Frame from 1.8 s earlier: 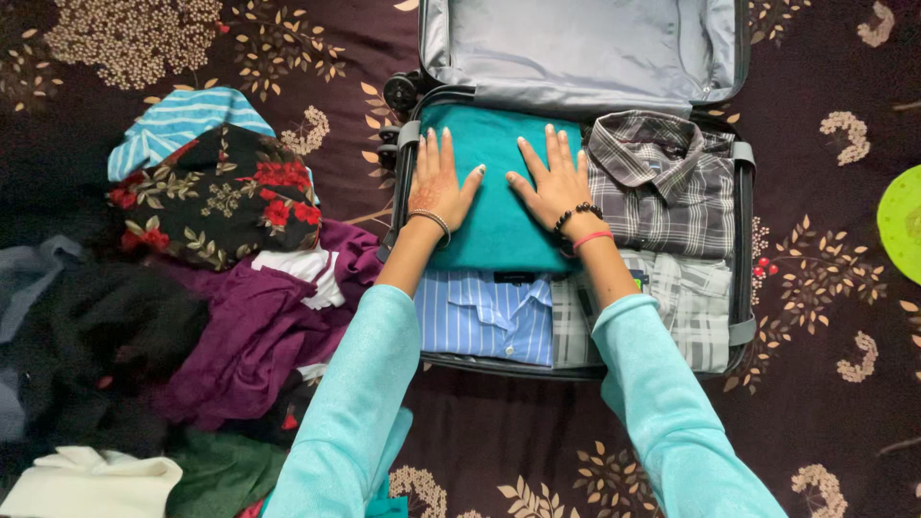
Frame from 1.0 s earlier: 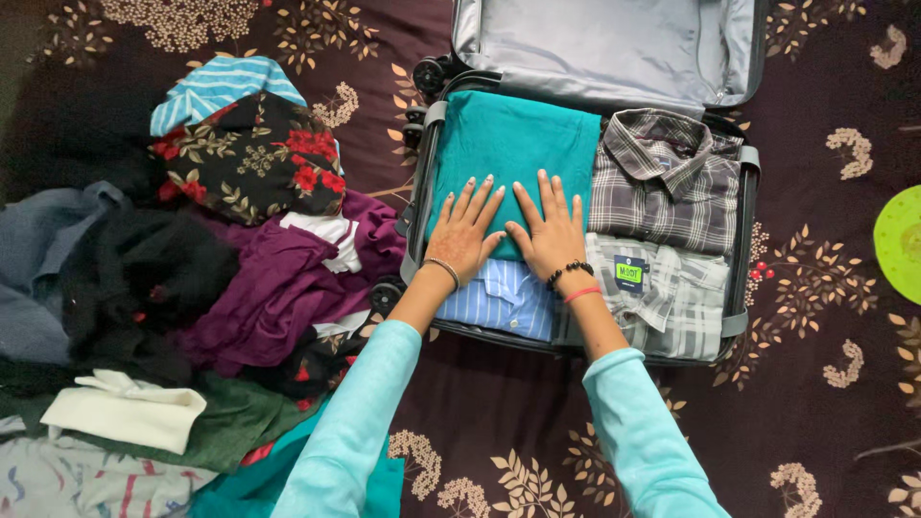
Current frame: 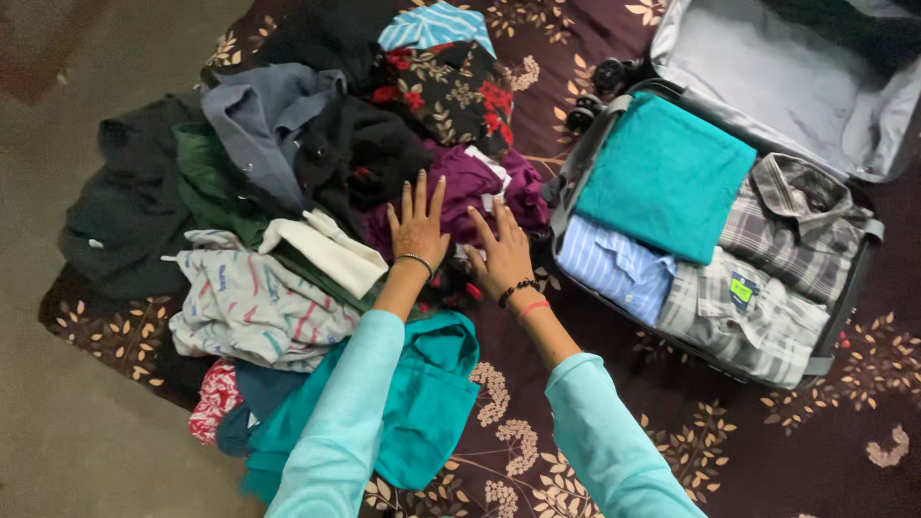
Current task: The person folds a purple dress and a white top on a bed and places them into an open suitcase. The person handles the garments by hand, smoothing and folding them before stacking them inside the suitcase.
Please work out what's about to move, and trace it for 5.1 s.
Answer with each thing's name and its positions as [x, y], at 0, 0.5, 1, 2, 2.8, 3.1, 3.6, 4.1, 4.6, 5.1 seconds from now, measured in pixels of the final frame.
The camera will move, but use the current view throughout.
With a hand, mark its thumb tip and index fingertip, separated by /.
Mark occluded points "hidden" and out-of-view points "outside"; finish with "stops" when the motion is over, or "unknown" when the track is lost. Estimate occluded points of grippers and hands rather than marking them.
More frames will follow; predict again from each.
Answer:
purple dress with white top: [468, 194] [472, 203] [441, 219] outside outside outside outside outside [568, 516] outside
black buttoned garment: [360, 155] [360, 155] [346, 146] [417, 371] stops
left hand: [447, 238]/[440, 180] [449, 243]/[451, 219] [391, 183]/[369, 151] outside/[650, 485] [517, 499]/[518, 475] [450, 438]/[451, 433] outside/[575, 499] [517, 454]/[523, 440] [423, 442]/[417, 420] [472, 475]/[474, 430]
right hand: [466, 249]/[472, 208] [458, 200]/[513, 168] [469, 262]/[482, 242] outside outside outside outside outside outside/[556, 509] outside

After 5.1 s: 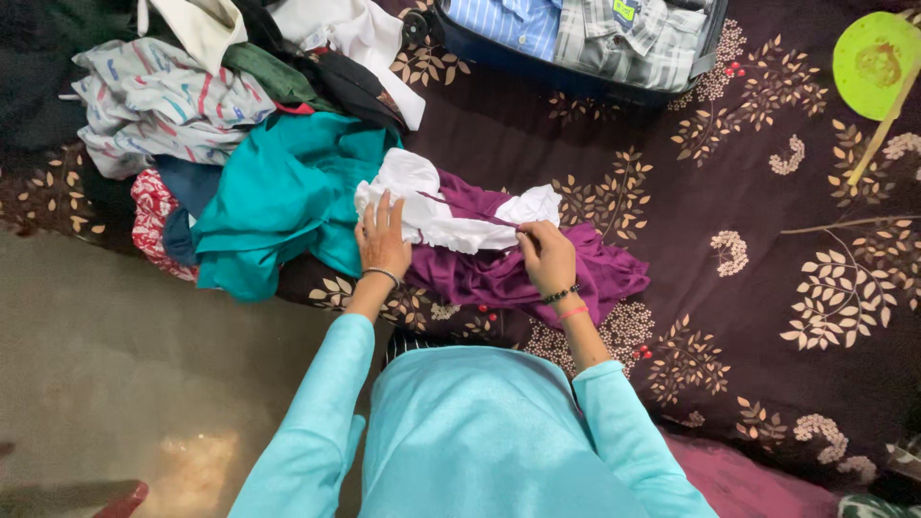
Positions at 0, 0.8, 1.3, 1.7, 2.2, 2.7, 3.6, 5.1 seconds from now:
purple dress with white top: [492, 248] [468, 233] [470, 233] [489, 245] [504, 255] [511, 256] [486, 242] [452, 200]
left hand: [409, 245]/[398, 201] [311, 181]/[313, 181] [344, 201]/[363, 175] [368, 214]/[365, 219] [404, 258]/[408, 253] [406, 260]/[413, 261] [374, 246]/[369, 251] [382, 201]/[381, 198]
right hand: [519, 238]/[521, 231] [509, 199]/[507, 182] [491, 248]/[477, 242] [562, 243]/[555, 222] [490, 265]/[488, 252] [471, 262]/[469, 257] [539, 240]/[539, 208] [463, 91]/[451, 65]

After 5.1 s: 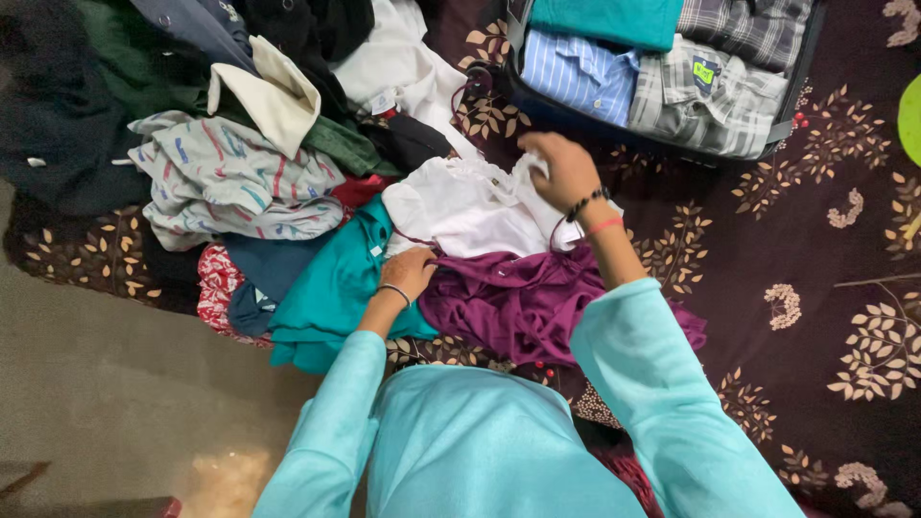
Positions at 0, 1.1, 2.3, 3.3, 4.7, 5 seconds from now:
purple dress with white top: [511, 273] [535, 263] [530, 268] [535, 269] [544, 277] [540, 276]
left hand: [433, 262]/[432, 257] [396, 163]/[403, 162] [423, 234]/[419, 201] [465, 210]/[455, 203] [459, 231]/[464, 220] [455, 200]/[476, 175]
right hand: [534, 171]/[524, 145] [465, 220]/[462, 198] [464, 140]/[450, 126] [430, 142]/[416, 137] [467, 198]/[469, 192] [476, 201]/[467, 183]

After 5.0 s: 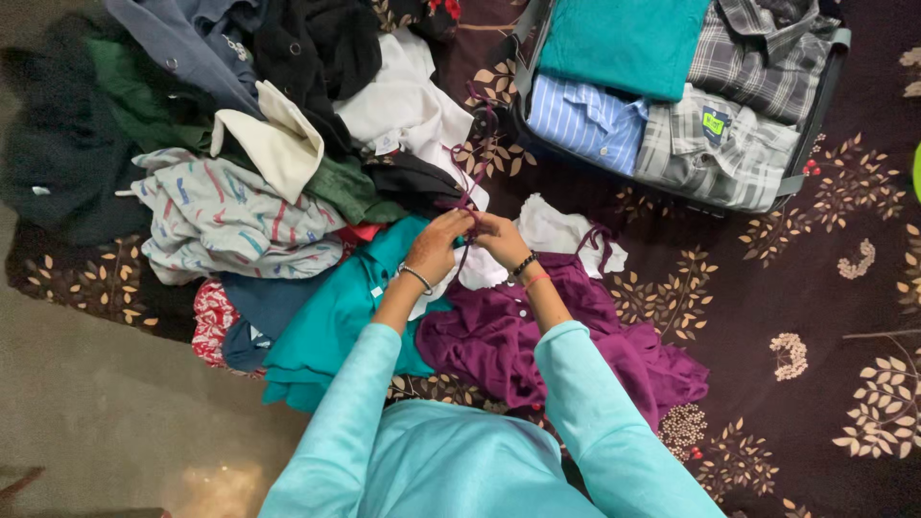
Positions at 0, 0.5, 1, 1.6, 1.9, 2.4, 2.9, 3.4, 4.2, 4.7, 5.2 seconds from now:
purple dress with white top: [535, 317] [530, 331] stops
left hand: [451, 239]/[473, 215] [444, 248]/[439, 252] [460, 246]/[449, 252] [452, 242]/[449, 250] [449, 244]/[450, 262] [437, 240]/[437, 253] [443, 255]/[440, 245] [440, 262]/[444, 239] [437, 262]/[445, 237] [425, 246]/[425, 240] [404, 215]/[406, 224]
right hand: [473, 238]/[464, 219] [463, 240]/[457, 240] [468, 216]/[464, 207] [471, 224]/[471, 218] [458, 259]/[459, 249] [558, 202]/[561, 213] [463, 250]/[456, 247] [476, 247]/[469, 241] [477, 247]/[471, 240] [483, 245]/[473, 240] [481, 241]/[482, 237]

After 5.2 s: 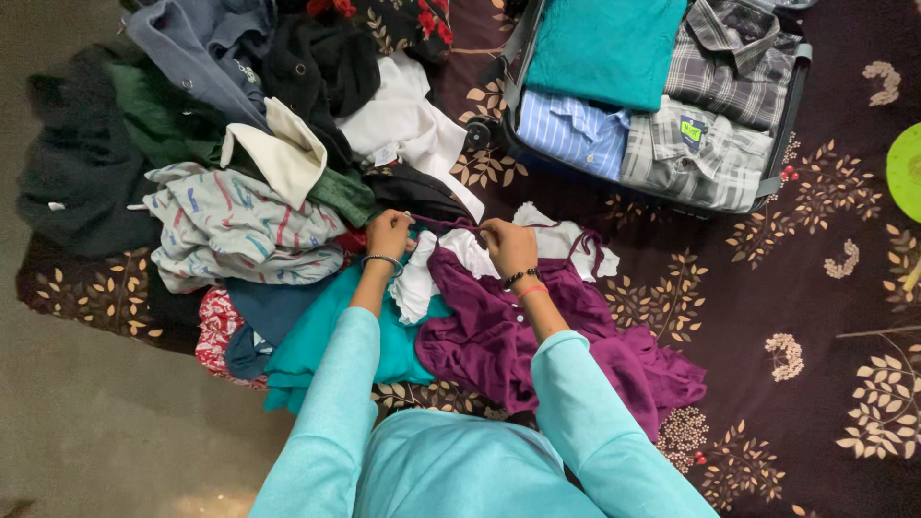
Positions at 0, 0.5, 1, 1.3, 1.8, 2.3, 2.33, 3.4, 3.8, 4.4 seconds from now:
left hand: [409, 212]/[411, 221] [408, 210]/[428, 219] [458, 248]/[463, 236] [467, 254]/[455, 249] [463, 240]/[461, 227] [458, 234]/[452, 233] [457, 233]/[452, 232] [445, 223]/[446, 237] [439, 211]/[436, 216] [421, 200]/[407, 204]
right hand: [483, 231]/[484, 228] [488, 230]/[477, 232] [471, 224]/[463, 219] [464, 230]/[459, 224] [467, 243]/[455, 234] [470, 232]/[469, 229] [469, 232]/[466, 230] [459, 251]/[461, 250] [468, 241]/[473, 241] [481, 252]/[487, 256]

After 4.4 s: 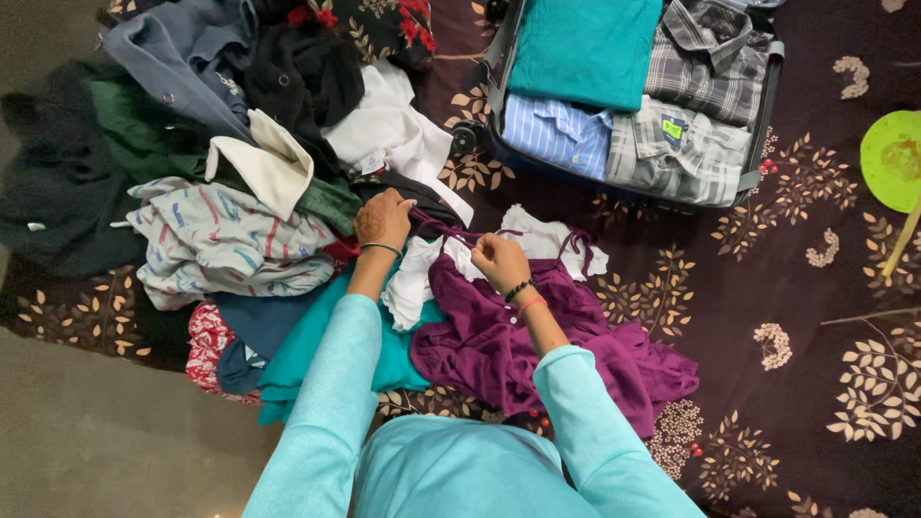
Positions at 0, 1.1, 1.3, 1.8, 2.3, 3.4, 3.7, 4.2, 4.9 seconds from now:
purple dress with white top: [524, 322] [546, 339] [543, 345] [541, 355] [585, 340] [573, 353] [576, 354] [611, 271] [535, 335]
left hand: [413, 201]/[398, 205] [535, 357]/[593, 318] [530, 357]/[590, 325] [511, 289]/[506, 284] [463, 240]/[457, 218] [416, 317]/[448, 286] [430, 300]/[442, 282] [449, 223]/[463, 218] [442, 393]/[454, 367]
right hand: [474, 251]/[481, 255] [531, 321]/[534, 306] [539, 340]/[535, 327] [596, 389]/[630, 344] [760, 413]/[785, 400] [565, 369]/[577, 319] [558, 375]/[553, 344] [641, 347]/[654, 327] [509, 415]/[511, 406]

